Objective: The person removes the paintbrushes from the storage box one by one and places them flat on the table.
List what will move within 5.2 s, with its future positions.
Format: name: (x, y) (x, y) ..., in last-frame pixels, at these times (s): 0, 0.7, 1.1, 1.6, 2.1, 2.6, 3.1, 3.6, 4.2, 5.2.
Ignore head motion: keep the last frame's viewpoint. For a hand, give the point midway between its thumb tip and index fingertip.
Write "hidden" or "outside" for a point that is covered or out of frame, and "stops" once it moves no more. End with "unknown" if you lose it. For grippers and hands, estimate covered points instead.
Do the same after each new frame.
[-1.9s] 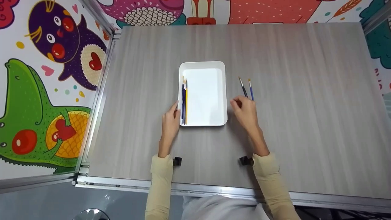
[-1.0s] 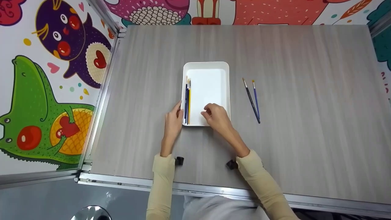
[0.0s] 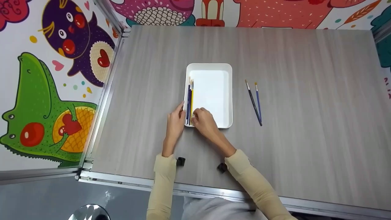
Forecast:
yellow paintbrush: (192, 101) (192, 101) (192, 101) (192, 101) (193, 102) (193, 102) (193, 102) (195, 98) (202, 92) (229, 80)

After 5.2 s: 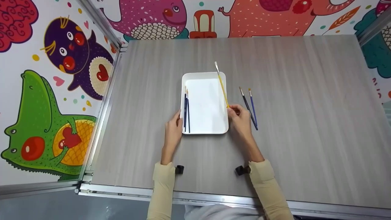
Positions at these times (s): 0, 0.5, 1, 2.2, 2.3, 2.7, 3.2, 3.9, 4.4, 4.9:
yellow paintbrush: (222, 87) (236, 91) (249, 92) (259, 103) stops
right hand: (228, 111) (243, 113) (256, 114) (268, 120) (268, 121) (267, 121) (266, 122) (266, 121) (267, 120) (259, 117)

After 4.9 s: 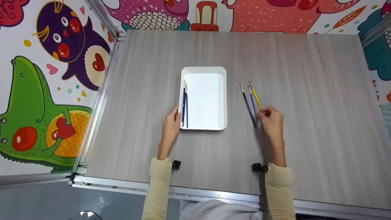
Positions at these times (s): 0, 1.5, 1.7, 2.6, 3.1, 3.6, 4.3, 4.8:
right hand: (258, 114) (212, 116) (205, 118) (189, 121) (188, 121) (190, 122) (190, 125) (198, 120)

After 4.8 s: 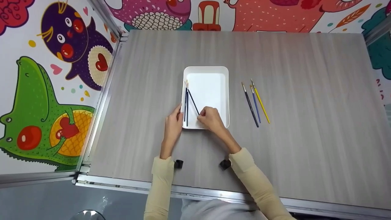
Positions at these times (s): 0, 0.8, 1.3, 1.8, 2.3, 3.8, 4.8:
dark blue paintbrush: (194, 103) (200, 96) (213, 89) (237, 90) (246, 91) (269, 102) (266, 102)
right hand: (201, 120) (208, 112) (223, 109) (243, 109) (254, 110) (277, 118) (275, 119)

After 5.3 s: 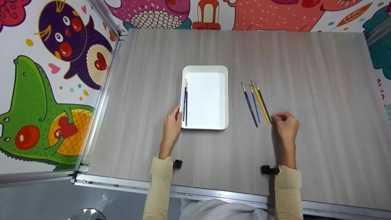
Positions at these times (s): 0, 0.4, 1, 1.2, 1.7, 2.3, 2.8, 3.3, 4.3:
right hand: (275, 119) (275, 119) (275, 119) (274, 120) (275, 116) (267, 112) (246, 109) (222, 112) (196, 117)

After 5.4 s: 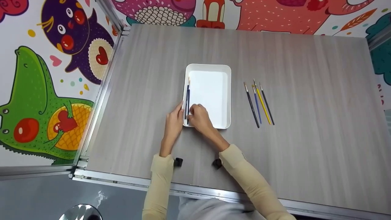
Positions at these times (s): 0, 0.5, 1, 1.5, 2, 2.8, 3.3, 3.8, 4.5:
dark blue paintbrush: (189, 101) (189, 101) (190, 101) (190, 101) (191, 99) (200, 93) (205, 89) (218, 87) (235, 87)

